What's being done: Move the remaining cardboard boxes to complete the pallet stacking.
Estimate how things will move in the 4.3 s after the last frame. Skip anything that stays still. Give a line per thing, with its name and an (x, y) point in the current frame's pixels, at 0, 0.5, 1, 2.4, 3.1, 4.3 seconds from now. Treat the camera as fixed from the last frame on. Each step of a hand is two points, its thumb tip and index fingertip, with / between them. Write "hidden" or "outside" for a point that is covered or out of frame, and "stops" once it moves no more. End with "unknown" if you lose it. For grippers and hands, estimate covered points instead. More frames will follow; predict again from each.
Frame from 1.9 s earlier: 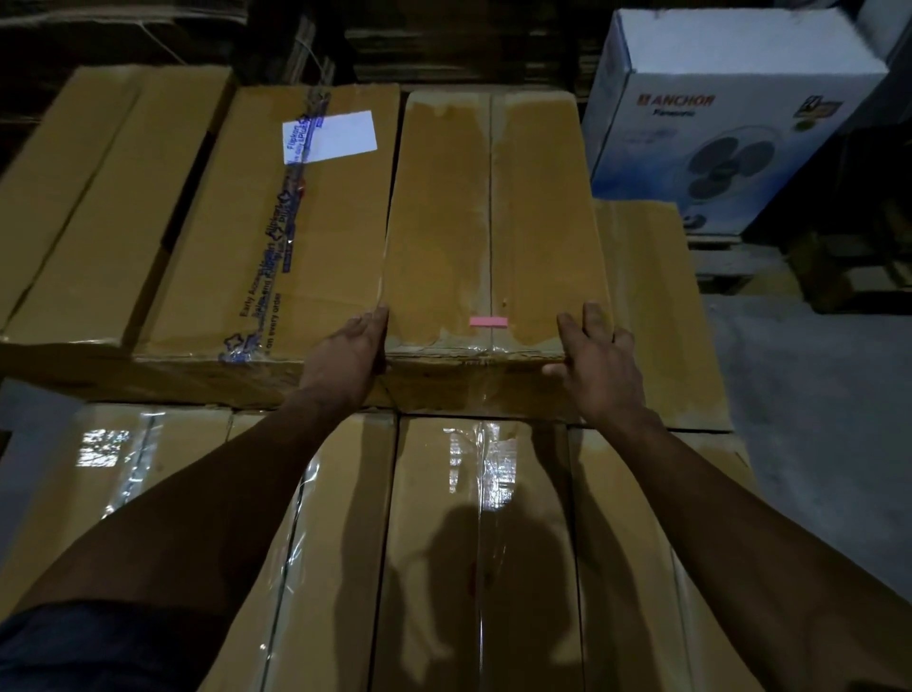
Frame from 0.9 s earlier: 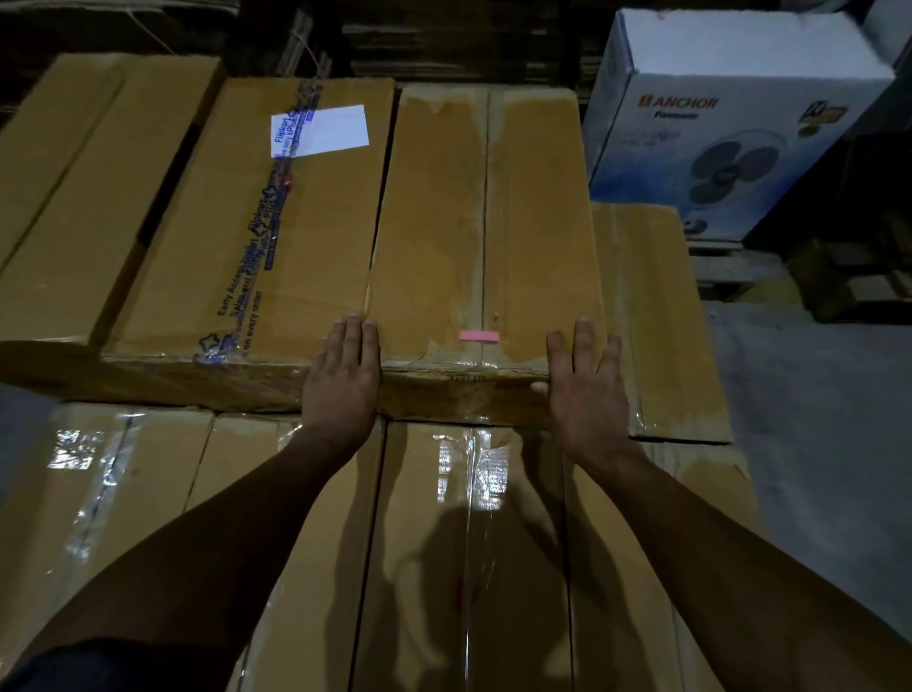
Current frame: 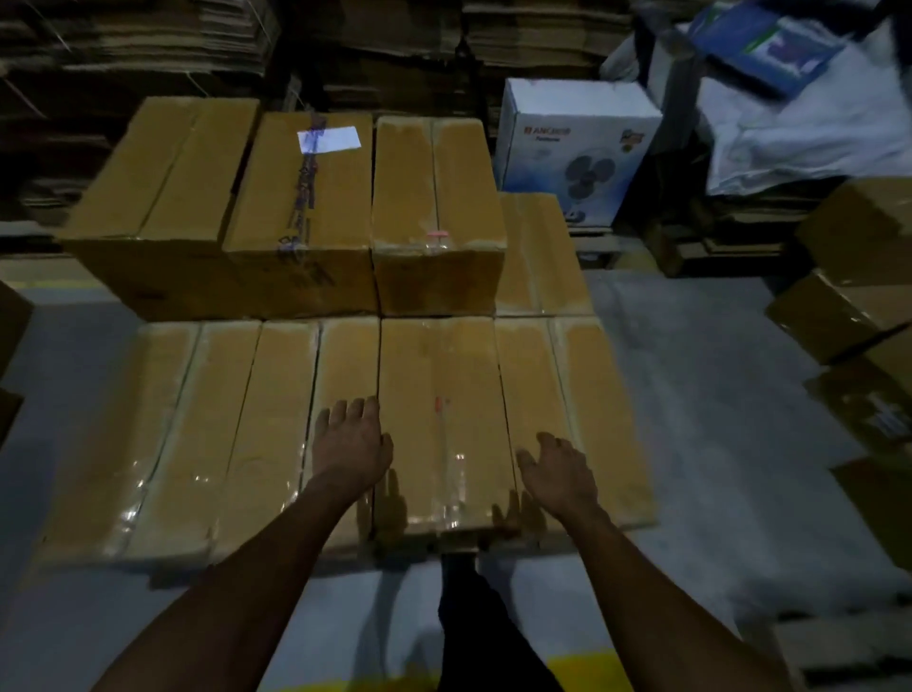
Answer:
left hand: (387, 433)/(370, 400) (504, 573)/(486, 514) (757, 539)/(724, 491) outside outside outside
right hand: (521, 447)/(539, 437) (628, 603)/(664, 574) (887, 603)/(903, 586) outside outside outside

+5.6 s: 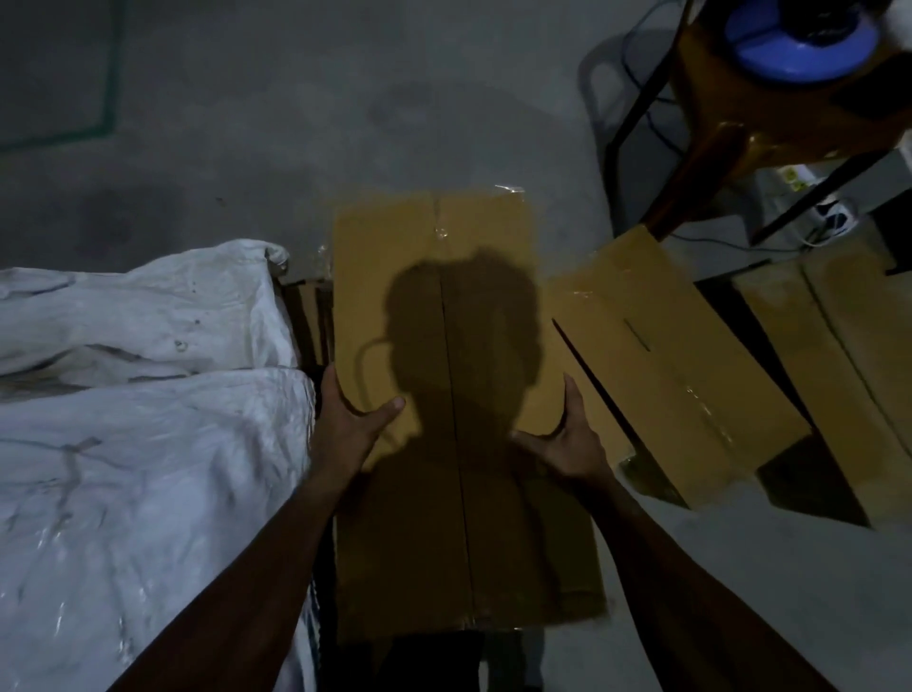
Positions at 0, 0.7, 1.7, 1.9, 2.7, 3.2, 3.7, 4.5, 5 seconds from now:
long brown cardboard box with loose tape end: (455, 414) outside hidden hidden hidden hidden hidden hidden hidden
left hand: (403, 400)/(347, 361) outside unknown
right hand: (506, 433)/(569, 371) outside unknown

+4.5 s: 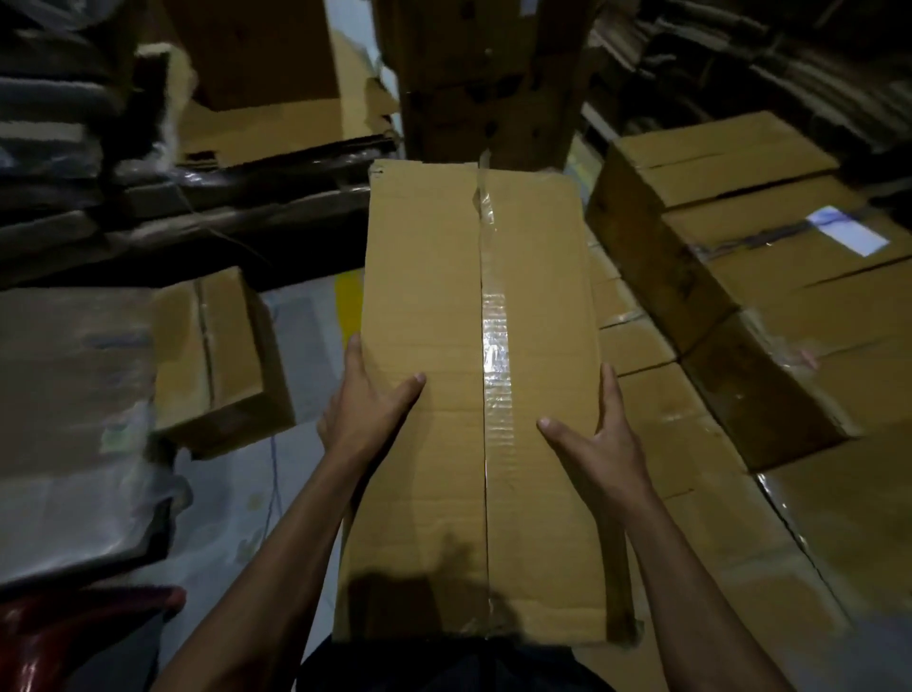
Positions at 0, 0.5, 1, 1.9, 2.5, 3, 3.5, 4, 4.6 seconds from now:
long brown cardboard box with loose tape end: (483, 402) (540, 363) (561, 417) (750, 492) (791, 557) (826, 586) (898, 548) (874, 543) (868, 537)
left hand: (425, 369)/(361, 326) (503, 310)/(478, 258) (540, 348)/(526, 293) (742, 420)/(733, 353) (788, 486)/(782, 427) (825, 514)/(808, 451) (887, 486)/(873, 441) (760, 502)/(747, 463) (747, 500)/(734, 462)
right hand: (540, 420)/(612, 360) (576, 400)/(681, 393) (593, 458)/(715, 485) (787, 549)/outside (836, 626)/outside (882, 653)/outside outside (855, 601)/(897, 669) (842, 601)/(876, 666)

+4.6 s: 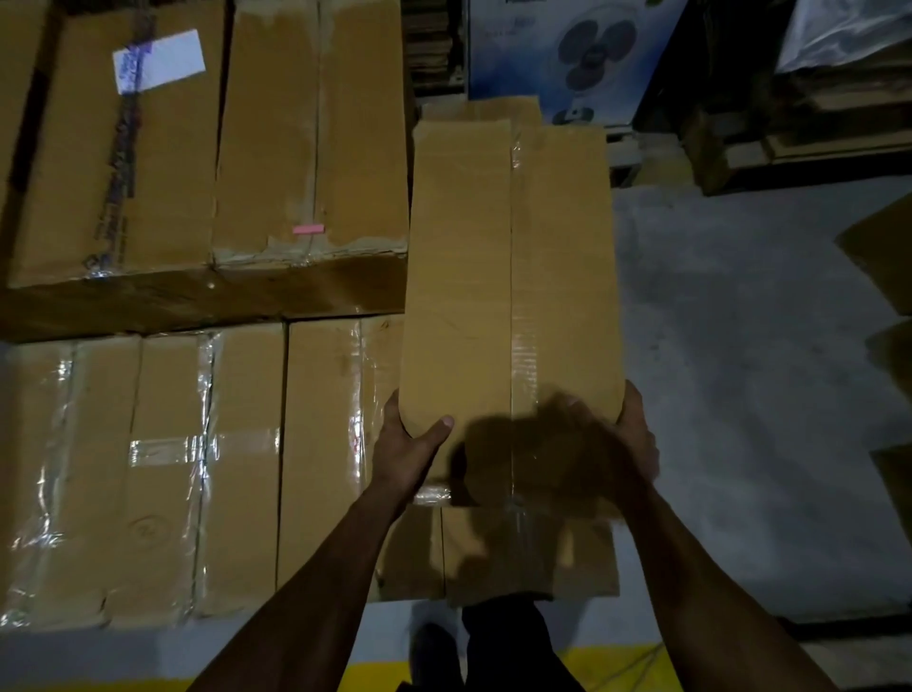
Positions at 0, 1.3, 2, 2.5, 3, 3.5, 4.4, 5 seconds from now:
long brown cardboard box with loose tape end: (512, 314) (513, 118) (502, 136) (501, 139) (491, 138) stops
left hand: (448, 418)/(406, 390) (463, 173)/(422, 160) (446, 187)/(411, 154) (446, 192)/(412, 161) (425, 387)/(398, 334) outside/(487, 674) (887, 440)/(781, 396) (670, 117)/(612, 121)
right hand: (563, 394)/(617, 375) (582, 153)/(606, 145) (552, 158)/(583, 136) (554, 169)/(589, 147) (592, 372)/(620, 338) outside/(692, 689) outside (788, 81)/(767, 52)

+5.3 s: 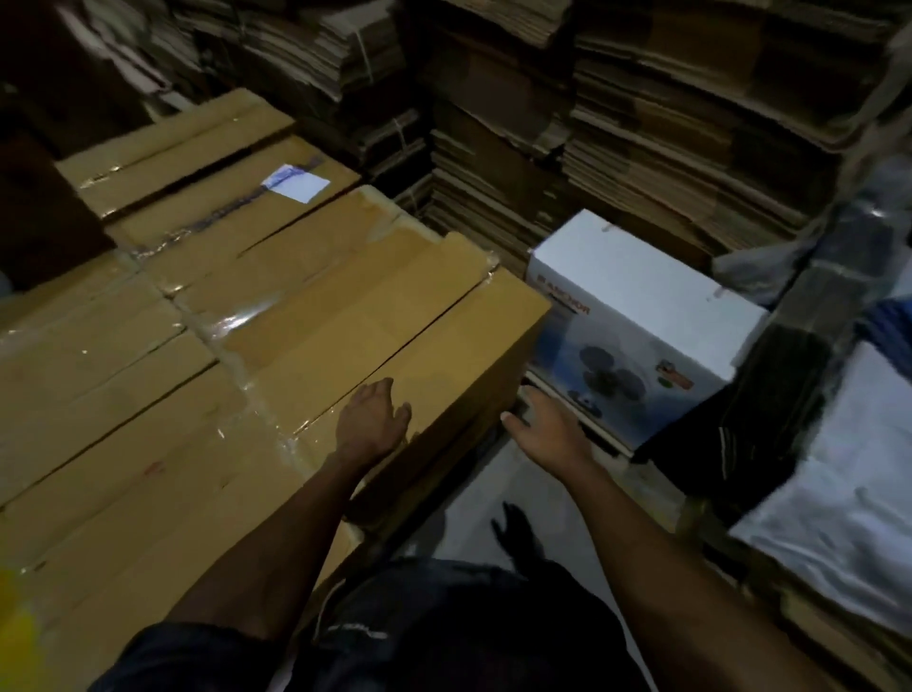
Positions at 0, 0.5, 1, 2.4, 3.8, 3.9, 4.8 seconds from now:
long brown cardboard box with loose tape end: (399, 360) (399, 360) (408, 359) (407, 364) (396, 322) stops
left hand: (406, 402)/(387, 379) (420, 302)/(394, 293) (410, 276)/(385, 277) (406, 279)/(379, 276) outside outside outside
right hand: (500, 410)/(524, 384) (521, 306)/(529, 286) (500, 288)/(520, 268) (486, 292)/(505, 269) (468, 621)/(434, 569) outside/(400, 628) outside

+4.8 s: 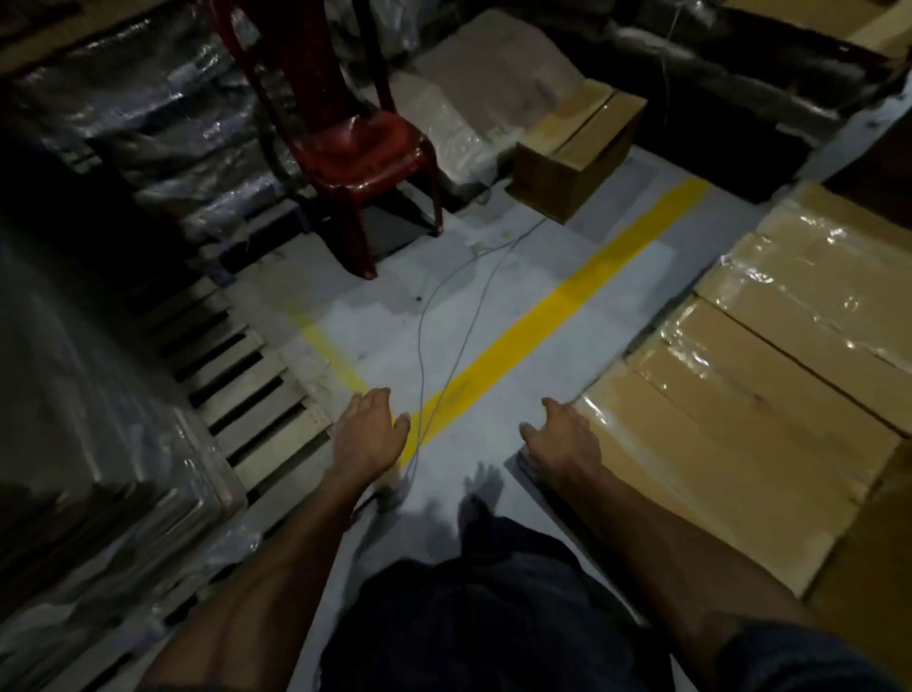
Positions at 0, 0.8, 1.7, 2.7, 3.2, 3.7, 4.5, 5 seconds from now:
brown cardboard box with pale taped seam: (577, 150) (577, 150) (577, 150) (577, 150) (575, 150) (584, 103) outside (771, 7)
left hand: (403, 413)/(381, 391) (463, 154)/(456, 145) (542, 10)/(530, 27) (569, 106)/(560, 104) (567, 117)/(561, 112) (579, 53)/(573, 54) outside outside
right hand: (523, 423)/(547, 401) (537, 174)/(566, 175) (602, 48)/(623, 54) (600, 114)/(623, 128) (597, 127)/(618, 139) (613, 68)/(632, 85) outside outside

